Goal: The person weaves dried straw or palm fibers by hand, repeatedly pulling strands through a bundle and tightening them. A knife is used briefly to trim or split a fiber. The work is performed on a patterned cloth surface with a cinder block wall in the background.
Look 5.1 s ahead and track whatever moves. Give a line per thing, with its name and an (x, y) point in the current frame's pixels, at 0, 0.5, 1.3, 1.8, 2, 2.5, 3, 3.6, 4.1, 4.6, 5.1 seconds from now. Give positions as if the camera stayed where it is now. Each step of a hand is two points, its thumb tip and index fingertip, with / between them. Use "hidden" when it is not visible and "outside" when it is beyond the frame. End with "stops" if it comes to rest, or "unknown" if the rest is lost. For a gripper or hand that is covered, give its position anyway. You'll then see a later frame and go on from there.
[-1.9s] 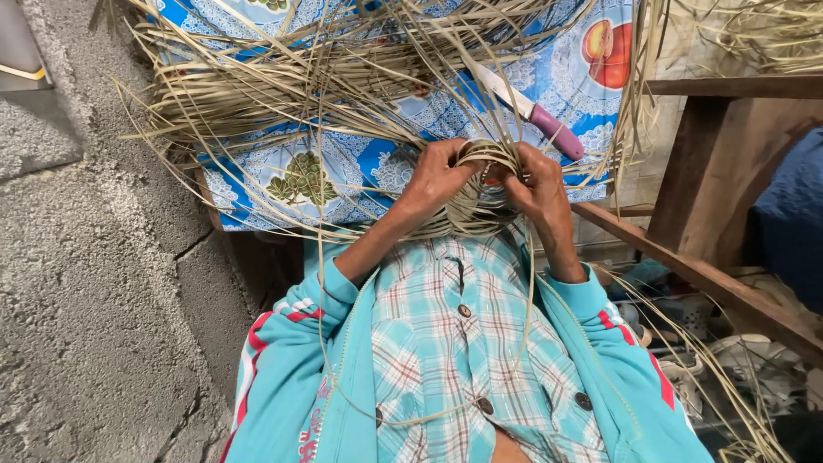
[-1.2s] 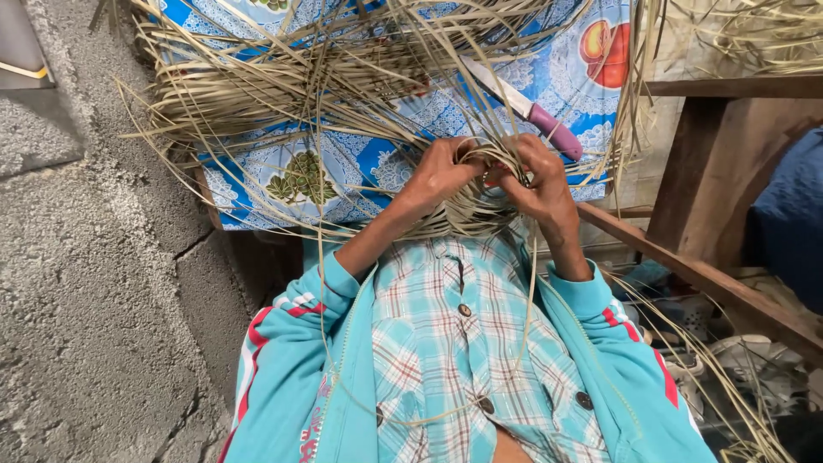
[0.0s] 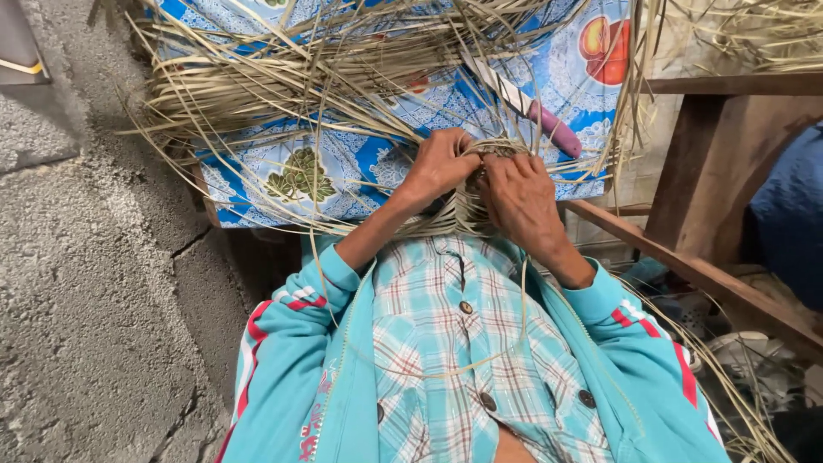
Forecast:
partly woven straw bundle: (463, 208) (456, 204) (430, 186) (424, 186) (425, 192) (414, 197) stops
single long straw strand: (450, 373) (451, 351) (443, 306) (428, 280) (430, 288) (295, 273) (479, 199) (519, 133) (518, 162) (444, 173) (453, 165)
left hand: (482, 160)/(472, 163) (453, 130)/(455, 128) (325, 28)/(316, 16) outside (226, 0)/outside (274, 25)/(190, 3) (468, 182)/(486, 179) (377, 120)/(391, 129) (436, 158)/(449, 159) (406, 129)/(430, 145) (452, 143)/(455, 130)
right hand: (479, 184)/(486, 164) (479, 196)/(481, 197) (489, 204)/(488, 215) (463, 229)/(486, 215) (493, 219)/(497, 219) (521, 361)/(496, 339) (482, 221)/(476, 234) outside outside (463, 184)/(464, 201) (468, 162)/(457, 177)

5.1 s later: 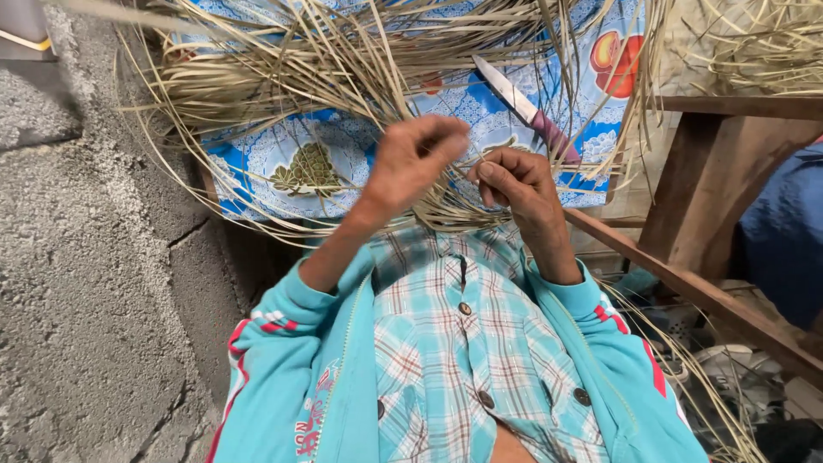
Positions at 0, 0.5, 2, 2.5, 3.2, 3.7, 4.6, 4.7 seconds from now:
single long straw strand: (468, 165) (472, 149) (480, 154) (482, 162) (482, 160) (471, 139) (477, 126) (476, 122)
left hand: (467, 143)/(469, 131) (451, 118)/(458, 128) (480, 148)/(484, 146) (475, 150)/(480, 146) (455, 112)/(456, 107) (393, 52)/(382, 49) (476, 121)/(472, 116) (476, 122)/(472, 117)
right hand: (481, 163)/(468, 177) (488, 170)/(477, 174) (480, 156)/(472, 162) (487, 168)/(478, 173) (498, 200)/(491, 202) (545, 229)/(538, 239) (472, 132)/(474, 133) (472, 132)/(473, 134)

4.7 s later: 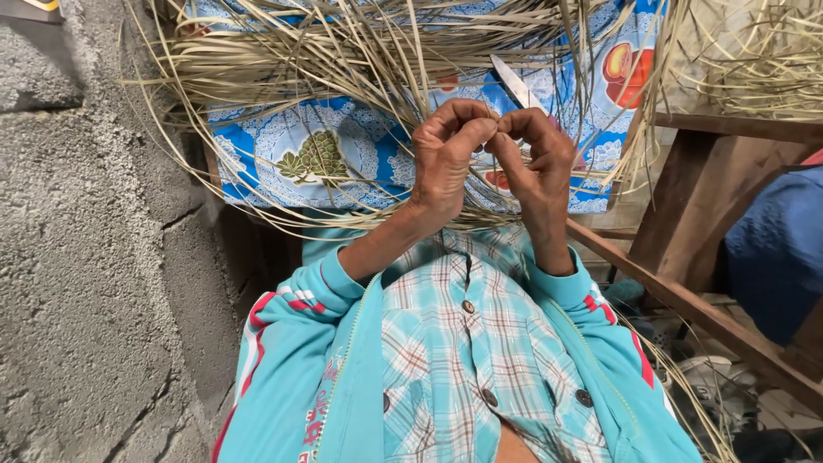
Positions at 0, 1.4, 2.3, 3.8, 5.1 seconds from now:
single long straw strand: (498, 121) (501, 158) (502, 183) (506, 164) (506, 123)
left hand: (497, 121)/(494, 116) (501, 172)/(513, 185) (482, 132)/(480, 137) (504, 138)/(518, 132) (392, 60)/(409, 54)
right hand: (493, 130)/(494, 132) (513, 186)/(502, 181) (520, 213)/(521, 221) (527, 187)/(524, 187) (598, 170)/(595, 176)

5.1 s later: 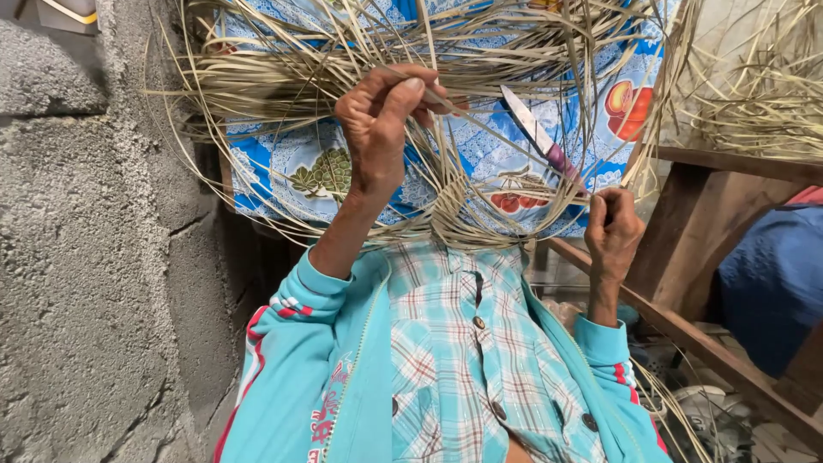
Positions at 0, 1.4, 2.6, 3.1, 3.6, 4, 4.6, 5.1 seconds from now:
single long straw strand: (517, 148) (549, 162) (526, 175) (527, 177) (538, 180) (554, 189) (531, 193) (517, 233)
left hand: (417, 85)/(433, 80) (540, 171)/(556, 160) (520, 177)/(523, 189) (528, 185)/(523, 192) (526, 200)/(528, 212) (514, 241)/(508, 253) (420, 271)/(415, 280) (459, 146)/(467, 149)
right hand: (601, 197)/(598, 202) (533, 181)/(530, 187) (530, 176)/(529, 182) (534, 177)/(533, 181) (546, 155)/(550, 162) (604, 120)/(614, 121) (680, 104)/(683, 114) (631, 116)/(635, 125)

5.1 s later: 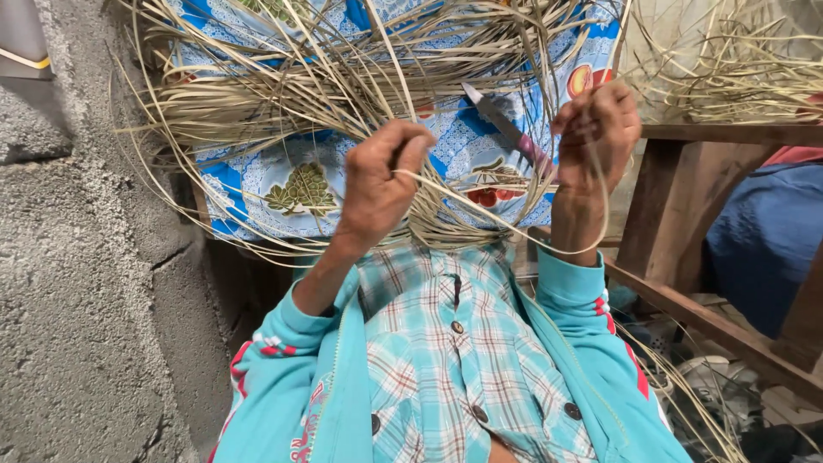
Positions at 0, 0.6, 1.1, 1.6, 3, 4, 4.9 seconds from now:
single long straw strand: (495, 221) (488, 162) (500, 163) (507, 160) (531, 225) (490, 176) (439, 212)
left hand: (425, 141)/(434, 143) (482, 163)/(496, 183) (487, 182)/(502, 193) (488, 204)/(496, 221) (456, 375)/(457, 382) (485, 223)/(487, 227) (479, 216)/(484, 198)
right hand: (593, 92)/(598, 101) (502, 152)/(495, 148) (508, 147)/(506, 157) (517, 123)/(520, 128) (571, 67)/(571, 69) (456, 196)/(467, 194) (441, 283)/(442, 282)

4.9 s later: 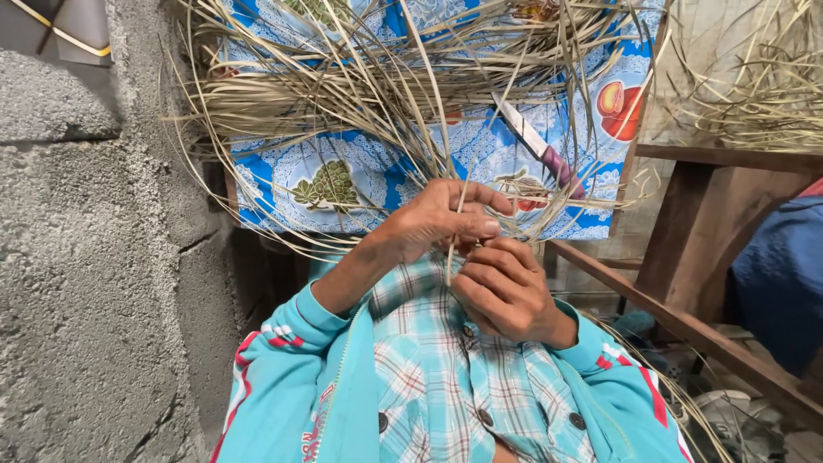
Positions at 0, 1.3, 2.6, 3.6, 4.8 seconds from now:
partly woven straw bundle: (445, 195) (445, 195) (445, 218) stops
single long straw strand: (458, 219) (461, 186) (442, 194) (437, 200) (480, 181)
left hand: (497, 226)/(503, 210) (356, 43)/(370, 52) (434, 194)/(426, 206) (428, 207)/(419, 201) (420, 201)/(421, 211)
right hand: (456, 288)/(456, 287) (551, 217)/(551, 222) (461, 190)/(460, 194) (461, 192)/(450, 191) unknown

